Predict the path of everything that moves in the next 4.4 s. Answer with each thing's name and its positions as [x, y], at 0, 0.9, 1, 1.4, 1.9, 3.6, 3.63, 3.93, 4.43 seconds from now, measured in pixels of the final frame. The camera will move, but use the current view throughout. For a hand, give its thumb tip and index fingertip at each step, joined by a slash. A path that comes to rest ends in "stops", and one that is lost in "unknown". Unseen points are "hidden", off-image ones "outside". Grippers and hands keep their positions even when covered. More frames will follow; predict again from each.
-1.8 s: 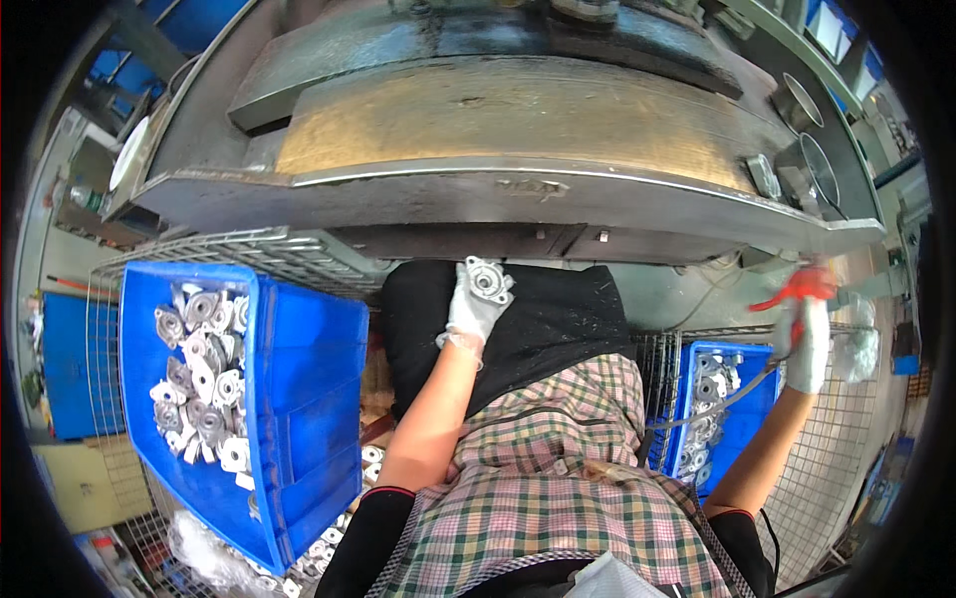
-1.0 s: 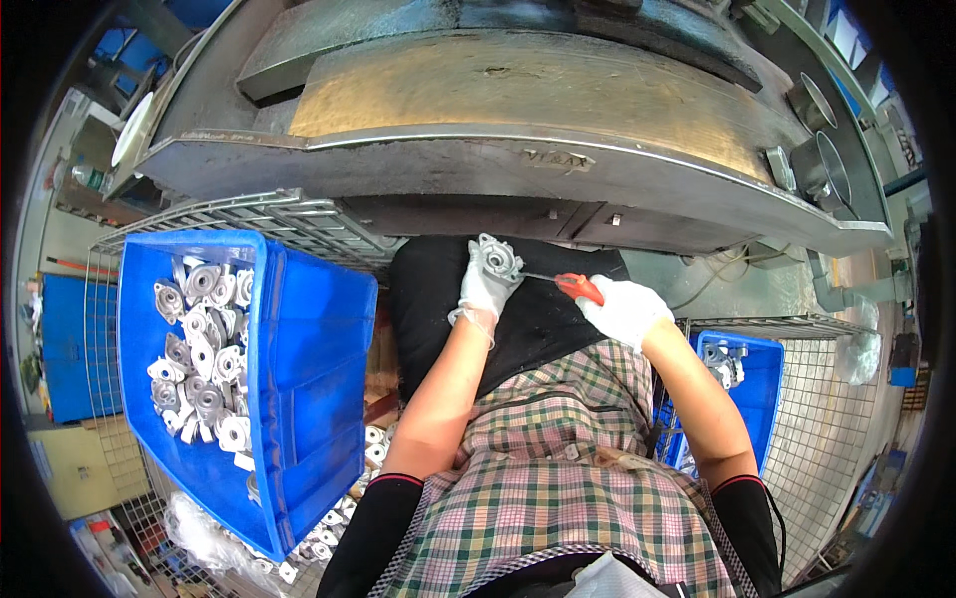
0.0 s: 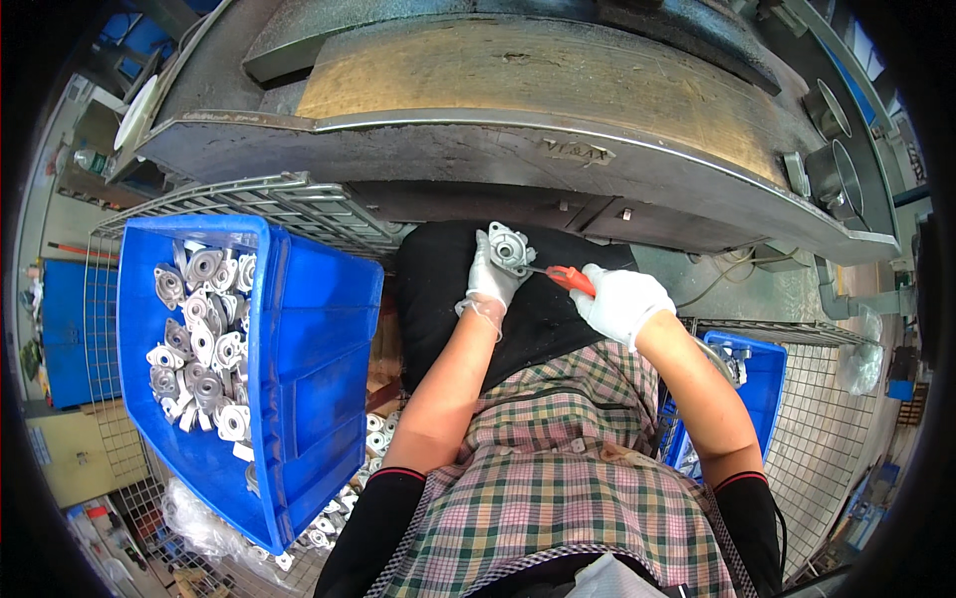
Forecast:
red air blow gun: [569, 278] [579, 275] [575, 275] [553, 253] [544, 241] [551, 257] [549, 262] [577, 289] [580, 305]
right hand: [581, 295]/[594, 286] [587, 290]/[601, 281] [585, 292]/[600, 283] [565, 270]/[581, 262] [554, 257]/[570, 249] [561, 271]/[574, 265] [561, 276]/[574, 270] [588, 307]/[601, 300] [587, 321]/[601, 317]

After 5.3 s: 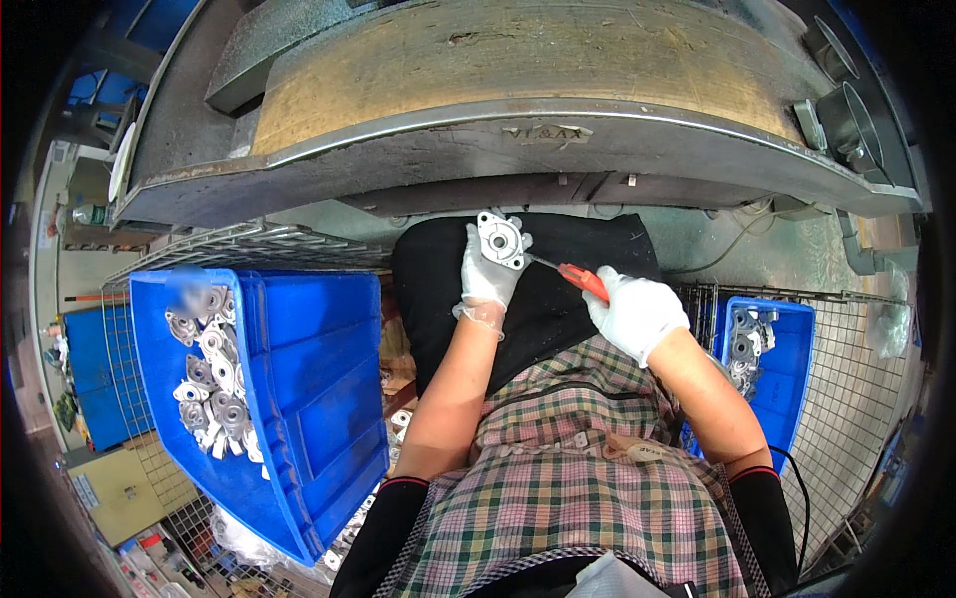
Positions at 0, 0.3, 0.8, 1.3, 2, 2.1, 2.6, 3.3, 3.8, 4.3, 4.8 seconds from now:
red air blow gun: [583, 280] [582, 275] [557, 255] [639, 402] [872, 290] stops
silver cast metal flange: [500, 241] [500, 241] [504, 242] [516, 229] [561, 251] [577, 251] [696, 297] hidden hidden hidden hidden
silver cast metal flange: outside outside outside outside outside outside outside outside outside outside [555, 234]
left hand: [467, 225]/[500, 217] [468, 224]/[500, 217] [473, 228]/[493, 212] [491, 211]/[517, 201] [517, 217]/[564, 212] [532, 212]/[577, 213] [671, 278]/[657, 254] [405, 131]/[397, 87] [417, 54]/[401, 39] [430, 54]/[374, 40] [480, 228]/[552, 183]
right hand: [594, 297]/[608, 288] [594, 293]/[607, 286] [572, 274]/[587, 267] [647, 432]/[638, 398] [866, 285]/[875, 294] [872, 300]/[883, 311] [702, 313]/[706, 293] [743, 95]/[746, 74] outside [451, 15]/[438, 0] [681, 260]/[675, 209]

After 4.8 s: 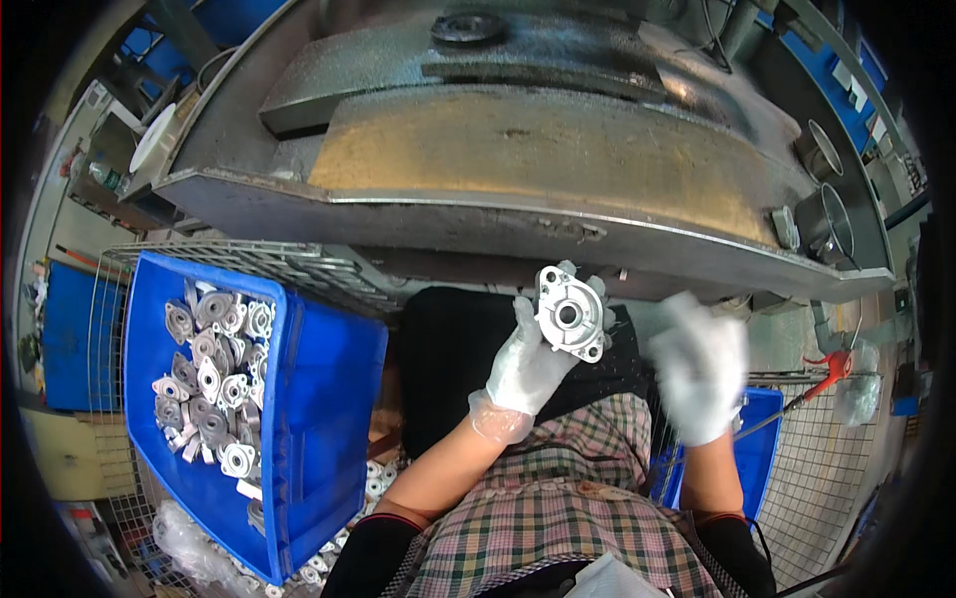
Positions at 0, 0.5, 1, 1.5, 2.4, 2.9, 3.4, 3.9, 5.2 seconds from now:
red air blow gun: [836, 365] [840, 367] [676, 346] [564, 332] [558, 314] [540, 302] [604, 342] [620, 368] [624, 367]
silver cast metal flange: [569, 314] [533, 320] [496, 297] [490, 299] [500, 300] [497, 301] [516, 342] [547, 367] [514, 345]
left hand: [512, 299]/[569, 271] [502, 301]/[535, 291] [473, 281]/[494, 275] [460, 282]/[483, 276] [510, 311]/[506, 297] [511, 318]/[507, 294] [471, 319]/[522, 304] [493, 342]/[554, 323] [449, 326]/[521, 299]
right hand: [667, 344]/[668, 302] [837, 370]/[851, 369] [672, 367]/[666, 363] [568, 348]/[584, 342] [559, 333]/[573, 328] [542, 318]/[554, 312] [594, 362]/[606, 347] [602, 386]/[612, 359] [607, 387]/[615, 361]

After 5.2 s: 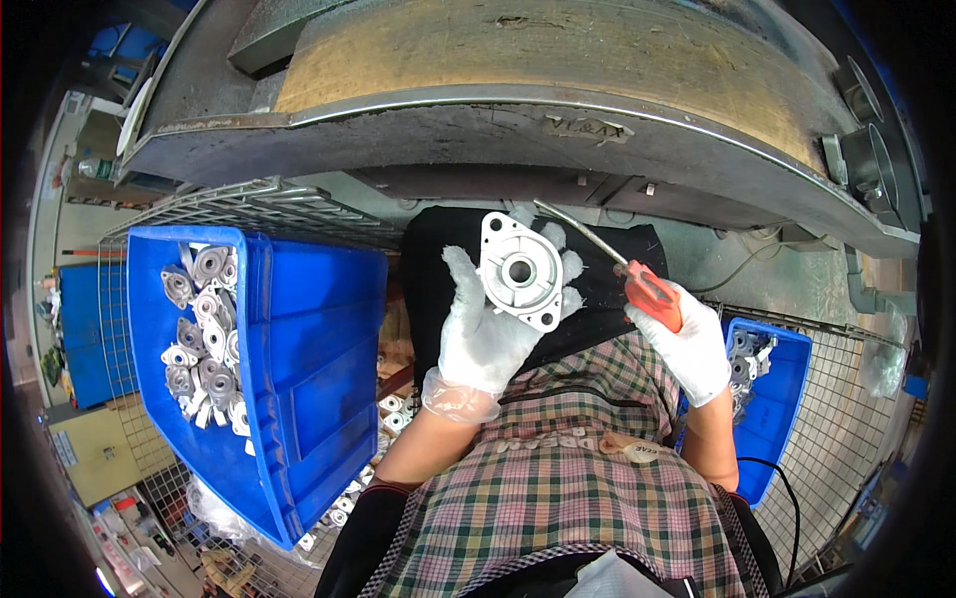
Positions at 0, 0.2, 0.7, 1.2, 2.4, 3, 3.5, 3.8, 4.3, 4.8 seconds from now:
red air blow gun: [651, 295] [651, 296] [608, 307] [594, 266] [581, 231] [576, 218] [562, 215] [564, 217] [553, 220] [571, 216]
silver cast metal flange: [520, 271] [514, 268] [500, 229] [507, 223] [509, 227] [513, 226] [503, 227] [506, 225] stops
left hand: [438, 252]/[526, 214] [434, 250]/[522, 213] [460, 212]/[500, 204] [483, 208]/[509, 199] [512, 240]/[509, 215] [491, 212]/[515, 197] [481, 223]/[503, 201] [477, 219]/[497, 200] [527, 243]/[521, 216] [540, 239]/[543, 221]
right hand: [633, 318]/[642, 288] [631, 318]/[641, 289] [612, 330]/[626, 312] [604, 293]/[618, 278] [586, 261]/[597, 255] [583, 245]/[591, 235] [571, 244]/[580, 235] [574, 245]/[584, 237] [567, 247]/[576, 239] [576, 244]/[585, 235]

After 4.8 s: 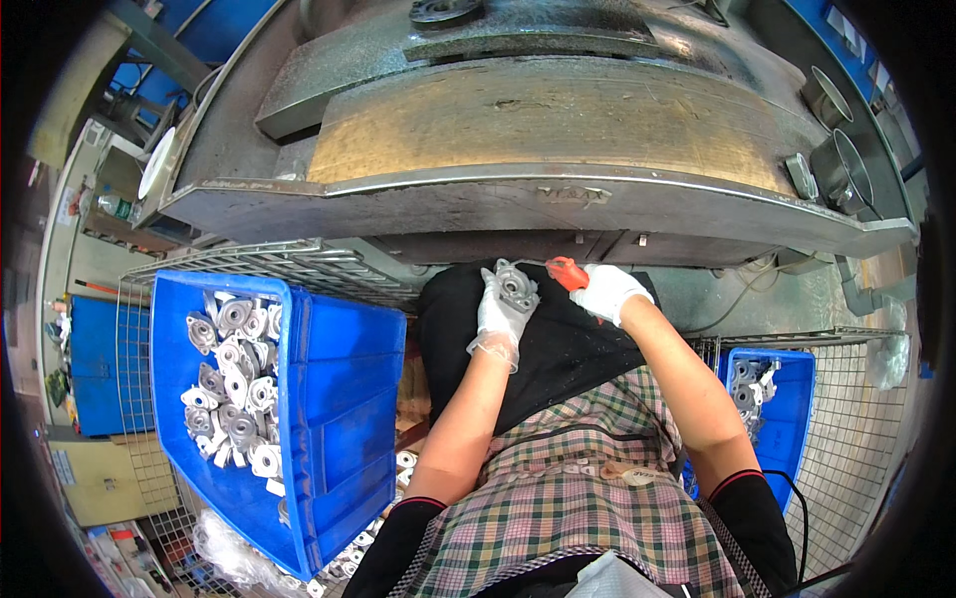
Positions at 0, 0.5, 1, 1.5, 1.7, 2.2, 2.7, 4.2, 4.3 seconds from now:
red air blow gun: [568, 272] [563, 275] [562, 274] [586, 296] [586, 314] [580, 314] [593, 311] [671, 333] [671, 332]
silver cast metal flange: [514, 284] [513, 285] [513, 284] [523, 283] [514, 285] [510, 286] [514, 286] [577, 342] [577, 341]
left hand: [542, 297]/[544, 280] [492, 282]/[513, 266] [500, 284]/[516, 263] [533, 292]/[520, 272] [488, 276]/[503, 268] [509, 277]/[525, 263] [482, 272]/[512, 264] [511, 326]/[590, 298] [510, 325]/[592, 299]
right hand: [574, 296]/[581, 288] [574, 299]/[581, 290] [572, 298]/[579, 289] [593, 320]/[606, 308] [598, 336]/[608, 322] [601, 332]/[610, 321] [601, 332]/[613, 320] [648, 369]/[643, 326] [647, 369]/[643, 325]

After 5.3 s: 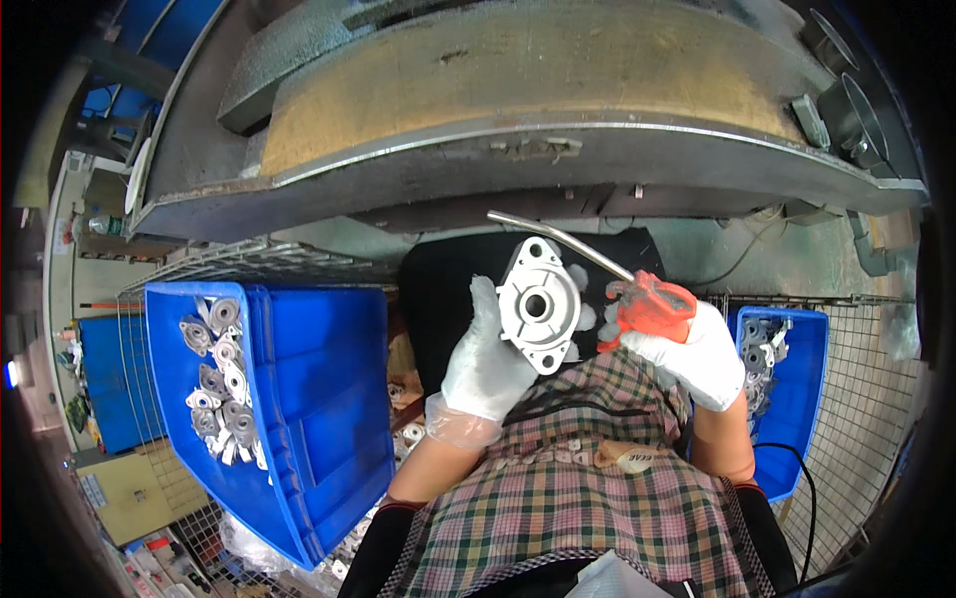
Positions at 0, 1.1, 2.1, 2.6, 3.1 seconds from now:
red air blow gun: [654, 306] [762, 225] outside outside [647, 400]
silver cast metal flange: [536, 305] [493, 57] [516, 75] [517, 51] [529, 56]
left hand: [458, 274]/[558, 259] [500, 83]/[492, 30] [545, 81]/[518, 48] [542, 56]/[522, 41] [541, 60]/[513, 27]
right hand: [627, 349]/[621, 294] [762, 251]/[760, 248] [471, 4]/outside [579, 12]/[593, 19] [660, 443]/[644, 398]

